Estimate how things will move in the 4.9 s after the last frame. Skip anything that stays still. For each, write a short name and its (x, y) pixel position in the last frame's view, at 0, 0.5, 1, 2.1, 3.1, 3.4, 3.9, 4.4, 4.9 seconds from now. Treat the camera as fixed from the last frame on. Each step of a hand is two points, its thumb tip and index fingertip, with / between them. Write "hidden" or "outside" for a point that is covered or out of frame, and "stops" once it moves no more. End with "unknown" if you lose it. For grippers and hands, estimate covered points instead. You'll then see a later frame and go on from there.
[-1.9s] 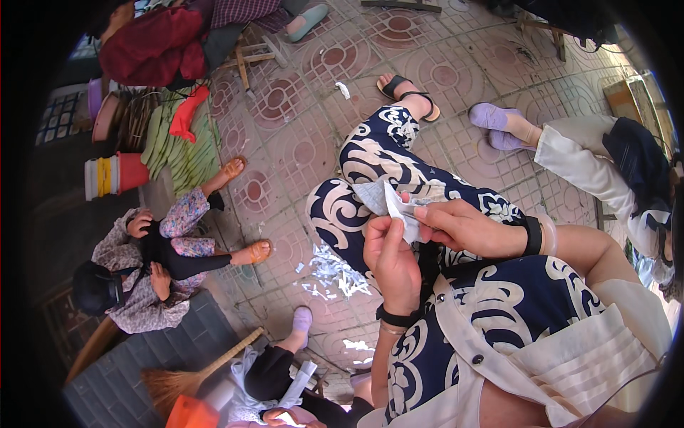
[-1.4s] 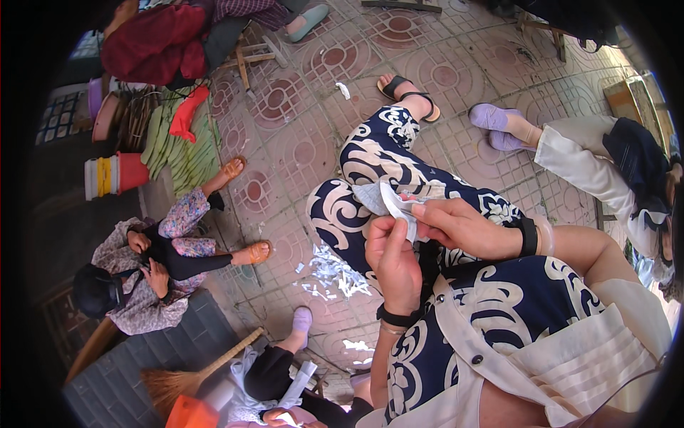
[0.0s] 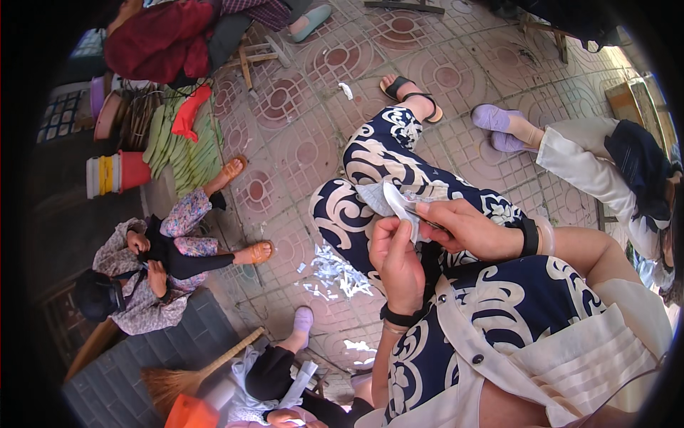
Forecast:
small metal thread snips: (421, 201) (419, 199) (414, 193) (418, 216) (417, 216) (418, 216) (416, 214) (414, 201) (414, 196)
right hand: (421, 204)/(431, 238) (422, 201)/(430, 227) (407, 210)/(411, 210) (422, 208)/(435, 243) (418, 214)/(431, 247) (420, 212)/(430, 246) (417, 215)/(426, 246) (417, 203)/(417, 221) (408, 215)/(415, 213)

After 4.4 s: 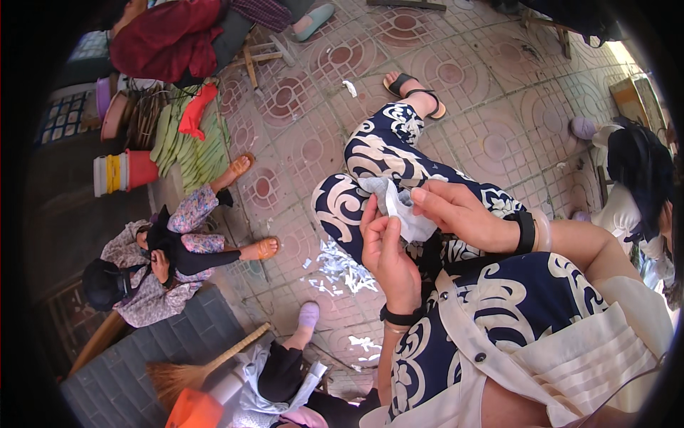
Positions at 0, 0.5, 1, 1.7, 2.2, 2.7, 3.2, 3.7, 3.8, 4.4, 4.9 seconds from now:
white and gray fabric piece: (397, 208) (398, 209) (383, 184) (393, 204) (394, 210) (390, 215) (393, 202) (393, 198) (393, 198) (393, 193) (392, 192)
small metal thread snips: (413, 193) (414, 188) (416, 186) (419, 182) (414, 184) (415, 186) (426, 172) (422, 211) (422, 209) stops
left hand: (392, 221)/(397, 218) (390, 219)/(392, 221) (430, 302)/(415, 250) (406, 402)/(354, 369) (397, 226)/(387, 228) (383, 229)/(380, 231) (389, 218)/(390, 215) (386, 215)/(389, 208) (388, 214)/(389, 206) (394, 214)/(400, 209) (393, 213)/(404, 212)
right hand: (415, 194)/(416, 213) (408, 206)/(415, 205) (413, 190)/(417, 192) (400, 197)/(408, 198) (404, 200)/(411, 203) (407, 212)/(418, 210) (433, 161)/(433, 199) (422, 196)/(441, 239) (421, 195)/(440, 238) (421, 191)/(432, 235) (422, 189)/(434, 232)

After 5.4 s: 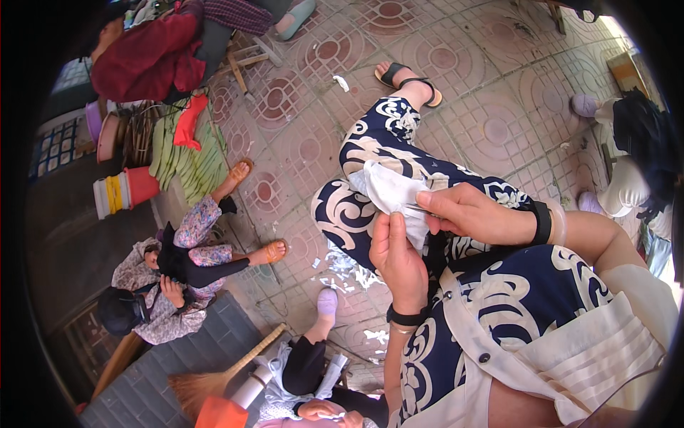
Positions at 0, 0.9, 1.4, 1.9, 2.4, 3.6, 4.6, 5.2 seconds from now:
small metal thread snips: (422, 209) (423, 199) (421, 188) (422, 189) (412, 210) (417, 203) (408, 215) (409, 218)
left hand: (393, 217)/(401, 207) (405, 217)/(413, 217) (400, 221)/(391, 217) (392, 223)/(385, 222) (392, 218)/(388, 214) (406, 222)/(406, 218) (385, 227)/(380, 221) (386, 228)/(388, 219)
right hand: (422, 194)/(439, 234) (422, 184)/(435, 225) (412, 209)/(417, 195) (409, 207)/(419, 196) (423, 209)/(431, 227) (421, 192)/(431, 225) (413, 210)/(432, 236) (414, 212)/(430, 235)

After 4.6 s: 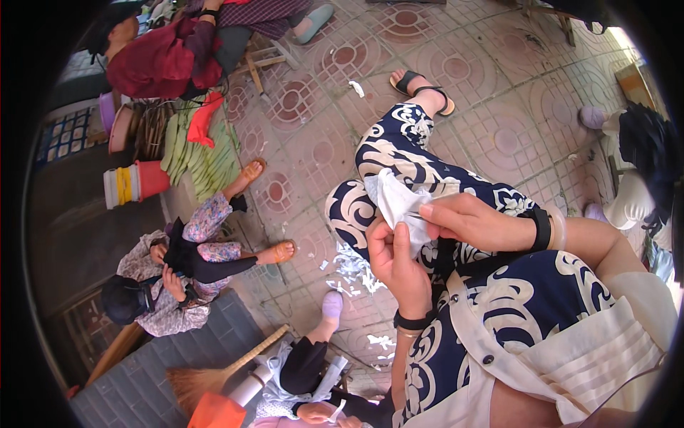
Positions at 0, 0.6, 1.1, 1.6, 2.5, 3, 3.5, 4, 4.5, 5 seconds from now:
white and gray fabric piece: (400, 204) (401, 206) (402, 206) (402, 207) (404, 208) (409, 209) (401, 208) (405, 204) (412, 197) (409, 197)
small metal thread snips: (420, 215) (422, 218) (421, 219) (421, 213) (421, 218) (437, 184) (424, 202) (435, 185) (429, 207) (426, 205)
left hand: (397, 227)/(393, 221) (399, 227)/(400, 220) (397, 228)/(402, 223) (404, 229)/(407, 224) (405, 231)/(405, 225) (409, 231)/(407, 223) (401, 224)/(393, 222) (394, 220)/(393, 217) (403, 213)/(400, 211) (407, 215)/(403, 212)
right hand: (425, 210)/(442, 238) (427, 212)/(441, 237) (429, 214)/(440, 235) (429, 210)/(439, 231) (430, 216)/(441, 233) (431, 197)/(433, 200) (418, 218)/(422, 205) (421, 203)/(430, 200) (436, 200)/(450, 225) (433, 198)/(451, 225)

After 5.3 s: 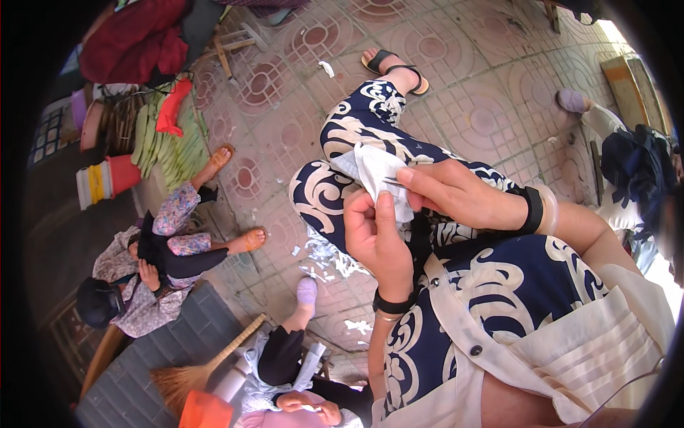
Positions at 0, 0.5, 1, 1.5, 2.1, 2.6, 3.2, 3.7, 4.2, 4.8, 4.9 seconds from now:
white and gray fabric piece: (378, 177) (379, 183) (378, 190) (370, 182) (358, 190) (351, 186) (357, 185) (357, 190) (357, 191) (353, 173) (354, 172)
small metal thread snips: (397, 183) (421, 145) (423, 150) (419, 163) (376, 180) (374, 179) (379, 174) (389, 173) (384, 174) (377, 159) (377, 159)
left hand: (382, 197)/(379, 196) (368, 201)/(365, 200) (360, 207)/(359, 206) (359, 200)/(358, 200) unknown
right hand: (403, 174)/(423, 207) (407, 167)/(405, 157) (409, 176)/(407, 169) (405, 187)/(407, 171) (369, 203)/(366, 183) (365, 202)/(359, 187) (370, 196)/(367, 181) (376, 198)/(375, 185) (373, 197)/(371, 184) (365, 180)/(364, 168) (365, 180)/(365, 169)

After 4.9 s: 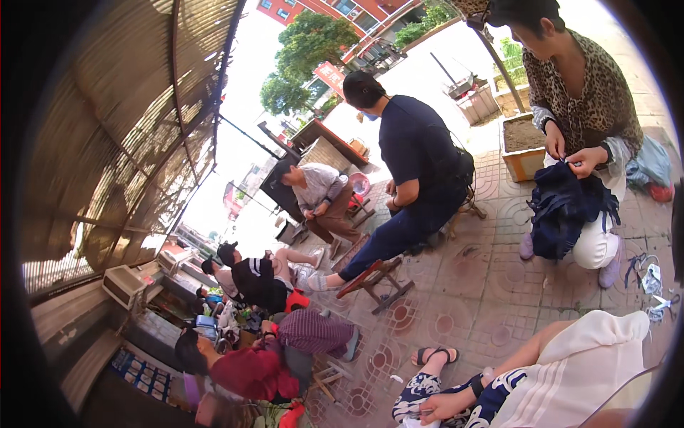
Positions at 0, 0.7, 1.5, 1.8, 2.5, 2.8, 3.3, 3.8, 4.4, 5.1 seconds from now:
white and gray fabric piece: (415, 424) (416, 422) outside outside (431, 418) (419, 417) stops
small metal thread snips: (424, 412) (426, 413) (427, 413) (430, 410) (417, 394) (416, 411) (427, 414) stops
right hand: (420, 424)/(423, 420) (419, 423)/(422, 419) (422, 424)/(426, 420) (429, 422)/(433, 417) (414, 387)/(424, 401) (414, 405)/(432, 416) (425, 408)/(445, 414) stops

